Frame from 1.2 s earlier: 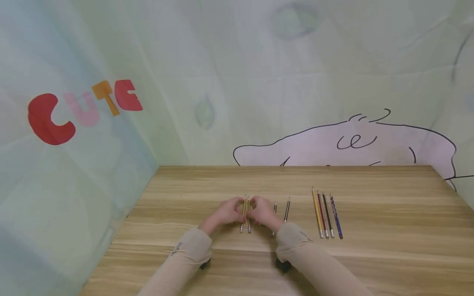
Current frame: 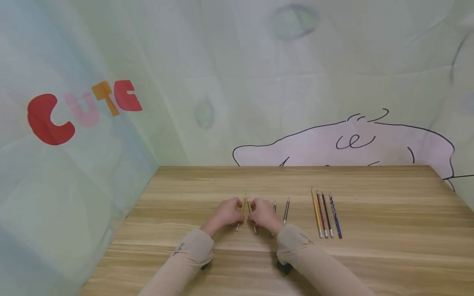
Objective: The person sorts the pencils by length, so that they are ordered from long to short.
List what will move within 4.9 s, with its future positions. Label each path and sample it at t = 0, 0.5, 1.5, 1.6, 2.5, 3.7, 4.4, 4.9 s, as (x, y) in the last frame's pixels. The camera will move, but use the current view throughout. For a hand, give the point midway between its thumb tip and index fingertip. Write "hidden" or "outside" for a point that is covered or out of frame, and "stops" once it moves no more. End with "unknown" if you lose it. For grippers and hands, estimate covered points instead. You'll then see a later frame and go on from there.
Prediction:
short yellow pencil: (241, 213) (241, 212) (258, 202) (260, 202) (278, 203) (314, 204) (331, 205) (337, 207)
short yellow pencil: (251, 213) (253, 213) (272, 205) (275, 204) (304, 203) (337, 203) (341, 207) (344, 207)
left hand: (234, 211) (233, 210) (249, 202) (252, 202) (270, 204) (305, 205) (322, 207) (327, 208)
right hand: (241, 210) (242, 210) (260, 199) (263, 198) (293, 197) (326, 196) (329, 201) (332, 202)

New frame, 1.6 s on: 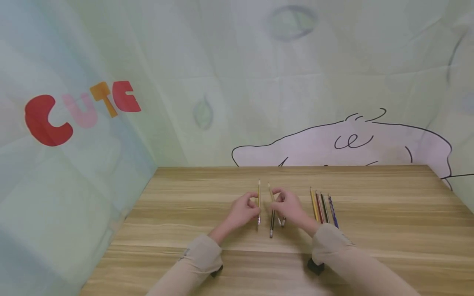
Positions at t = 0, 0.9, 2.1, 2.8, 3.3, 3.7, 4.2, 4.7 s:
short yellow pencil: (259, 202) (277, 203) (313, 204) (330, 204) (335, 207) stops
short yellow pencil: (274, 204) (303, 203) (335, 203) (339, 206) (343, 207) (350, 207) (354, 207) (358, 210)
left hand: (251, 202) (269, 204) (304, 205) (321, 207) (326, 208) (328, 208) (330, 209) (331, 213)
right hand: (262, 198) (292, 197) (324, 196) (328, 200) (331, 201) (338, 200) (341, 201) (346, 203)

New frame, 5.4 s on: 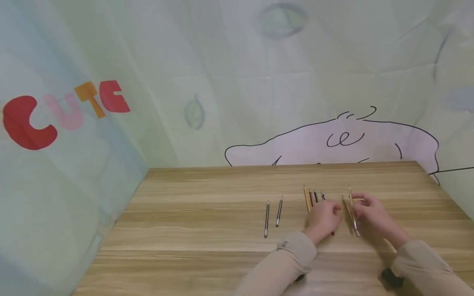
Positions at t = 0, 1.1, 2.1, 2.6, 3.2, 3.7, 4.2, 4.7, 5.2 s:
short yellow pencil: (353, 209) (351, 210) (346, 212) (343, 214) stops
left hand: (330, 211) (322, 219) (326, 217) (328, 216) (328, 214) (328, 214) (328, 214) (325, 206) (312, 193)
right hand: (339, 202) (339, 203) (332, 206) (332, 209) (331, 210) (331, 210) (331, 210) (331, 202) (326, 193)

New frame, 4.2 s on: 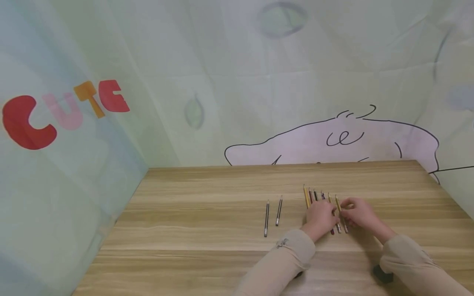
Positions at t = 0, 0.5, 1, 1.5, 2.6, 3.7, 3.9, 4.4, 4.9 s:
left hand: (327, 213) (325, 206) (312, 192) (292, 179) (254, 179) (258, 202) (259, 205) (260, 210) (260, 212)
right hand: (330, 210) (330, 201) (325, 193) (315, 188) (287, 185) (270, 198) (269, 200) (268, 204) (270, 207)

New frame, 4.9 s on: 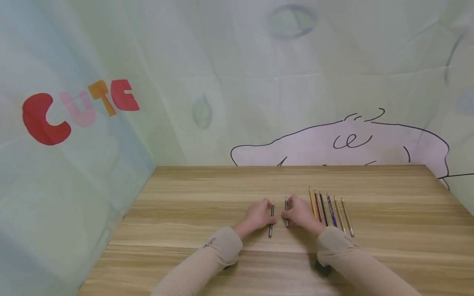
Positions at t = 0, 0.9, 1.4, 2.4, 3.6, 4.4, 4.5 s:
longer black striped pencil: (272, 220) (271, 220) (272, 215) (286, 213) (309, 218) (344, 213) (347, 212)
shortest black striped pencil: (287, 211) (287, 211) (290, 207) (295, 215) (317, 220) (354, 217) (356, 216)
left hand: (265, 212) (264, 214) (265, 211) (276, 208) (298, 213) (331, 209) (333, 208)
right hand: (275, 208) (276, 208) (278, 204) (284, 209) (304, 214) (340, 213) (343, 211)

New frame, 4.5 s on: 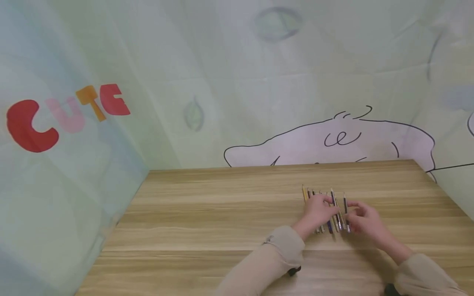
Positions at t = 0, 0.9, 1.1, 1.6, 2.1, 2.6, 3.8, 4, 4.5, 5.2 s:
longer black striped pencil: (335, 208) (346, 211) (347, 211) (347, 212) (348, 212) (346, 215) stops
shortest black striped pencil: (346, 212) (360, 213) (361, 213) (362, 214) (363, 215) (364, 215) (366, 214) (367, 212) (359, 209) (355, 211)
left hand: (326, 205) (336, 206) (336, 205) (337, 205) (337, 206) (334, 209) (339, 213) stops
right hand: (335, 208) (348, 208) (349, 209) (350, 210) (351, 210) (353, 211) (353, 211) (355, 208) (346, 204) (342, 207)

